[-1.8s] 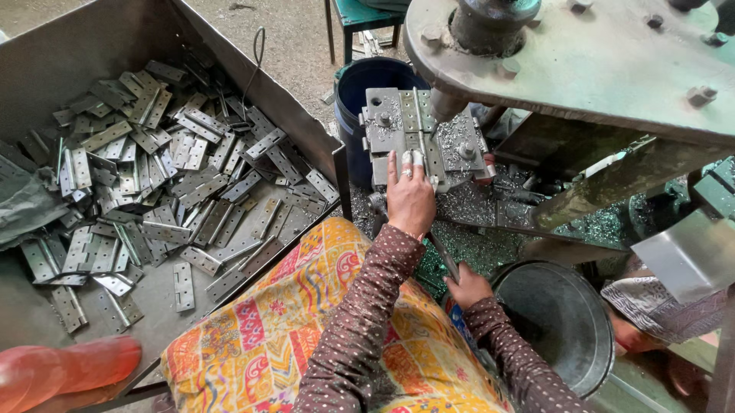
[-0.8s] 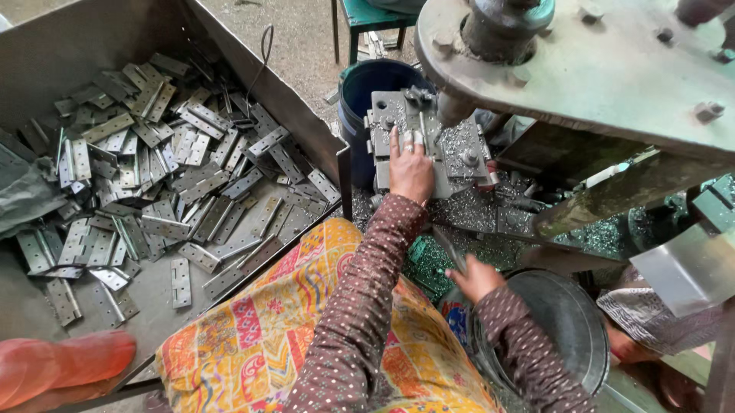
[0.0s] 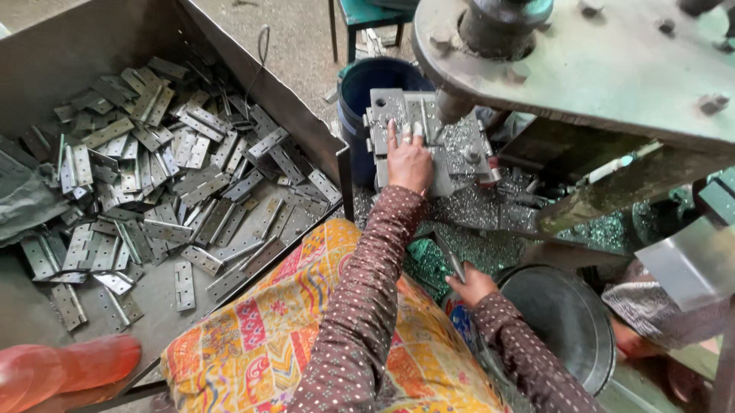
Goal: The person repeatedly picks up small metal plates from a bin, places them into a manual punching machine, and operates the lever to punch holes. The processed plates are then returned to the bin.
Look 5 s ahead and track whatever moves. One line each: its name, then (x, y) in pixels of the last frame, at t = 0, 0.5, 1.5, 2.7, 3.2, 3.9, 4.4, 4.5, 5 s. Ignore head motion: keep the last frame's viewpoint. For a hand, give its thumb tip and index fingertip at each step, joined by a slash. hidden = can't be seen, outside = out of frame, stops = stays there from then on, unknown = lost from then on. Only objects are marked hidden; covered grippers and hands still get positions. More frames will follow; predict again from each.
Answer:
metal machine lever: (448, 254) (459, 244) (455, 241) (445, 256) (448, 254) (448, 252) (454, 231) (453, 229) (455, 221)
perforated steel hinge plate: (423, 120) (440, 197) (416, 162) (425, 144) (423, 126) (409, 116) (417, 121) stops
left hand: (425, 154)/(420, 159) (435, 213)/(432, 199) (415, 179)/(403, 159) (430, 170)/(425, 160) (428, 160)/(421, 163) (428, 147)/(423, 154) (284, 233)/(268, 215) (271, 243)/(259, 227) (272, 246)/(272, 240)
right hand: (445, 275)/(460, 274) (452, 258)/(469, 248) (452, 260)/(468, 247) (446, 275)/(461, 270) (448, 274)/(463, 267) (449, 276)/(463, 268) (461, 260)/(481, 258) (460, 258)/(480, 256) (463, 253)/(480, 251)

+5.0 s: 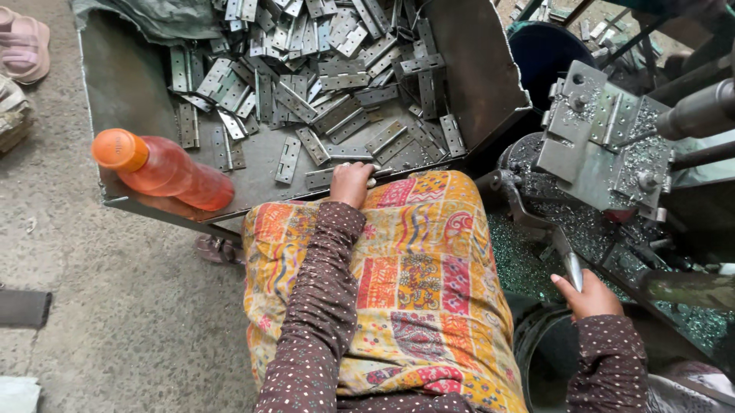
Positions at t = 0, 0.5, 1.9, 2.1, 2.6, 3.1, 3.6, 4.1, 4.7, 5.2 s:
metal machine lever: (560, 243) (565, 244) (562, 238) (560, 240) (578, 267) (578, 267) (578, 258) (558, 258) (525, 268) (521, 273)
perforated steel hinge plate: (613, 118) (613, 118) (613, 118) (613, 118) (613, 118) (613, 118) (613, 118) (613, 118) (627, 106) (618, 103)
perforated steel hinge plate: (367, 173) (335, 171) (327, 164) (338, 163) (500, 268) (496, 270) (627, 229) (602, 176) (614, 159) (607, 152)
left hand: (367, 178)/(370, 172) (327, 173)/(330, 159) (322, 168)/(323, 153) (340, 156)/(336, 148) (461, 260)/(476, 257) (471, 287)/(483, 235) (580, 237)/(601, 222) (561, 198)/(561, 181) (565, 194)/(565, 181) (570, 181)/(567, 169)
right hand: (552, 278)/(568, 284) (558, 276)/(575, 283) (558, 268)/(581, 271) (554, 266)/(583, 251) (490, 261)/(489, 245) (516, 266)/(505, 255) (606, 280)/(592, 261) (545, 285)/(567, 286) (512, 294)/(528, 293) (510, 292)/(526, 295)

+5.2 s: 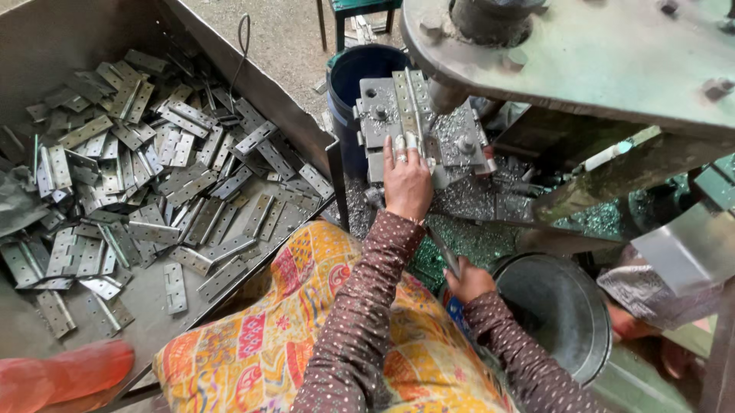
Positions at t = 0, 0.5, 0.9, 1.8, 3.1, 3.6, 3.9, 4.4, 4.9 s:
metal machine lever: (443, 249) (444, 251) (450, 247) (446, 254) (460, 239) (458, 244) (444, 253) (450, 241) (455, 235)
perforated steel hinge plate: (417, 135) (415, 126) (416, 117) (414, 117) (409, 163) (422, 155) (422, 154) (419, 139) (417, 126)
left hand: (420, 163)/(414, 155) (418, 155)/(412, 146) (422, 150)/(414, 151) (417, 149)/(408, 154) (415, 179)/(389, 155) (424, 177)/(416, 155) (424, 175)/(416, 154) (424, 159)/(417, 143) (424, 156)/(418, 149)
right hand: (441, 271)/(457, 266) (445, 272)/(462, 265) (449, 272)/(469, 268) (446, 273)/(461, 272) (476, 233)/(490, 222) (475, 236)/(485, 224) (441, 270)/(463, 259) (450, 262)/(469, 259) (451, 260)/(472, 255)

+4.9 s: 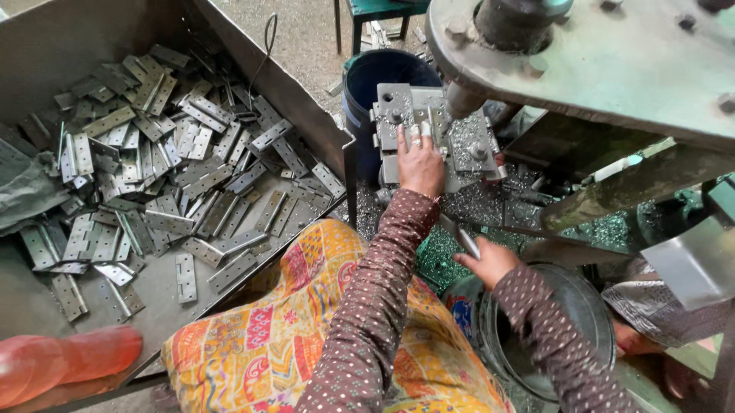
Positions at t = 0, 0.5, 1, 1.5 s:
perforated steel hinge plate: (430, 126) (431, 116) (429, 111) (429, 111)
left hand: (436, 156)/(430, 149) (434, 162)/(429, 164) (431, 171)/(429, 163) (218, 252)/(196, 252)

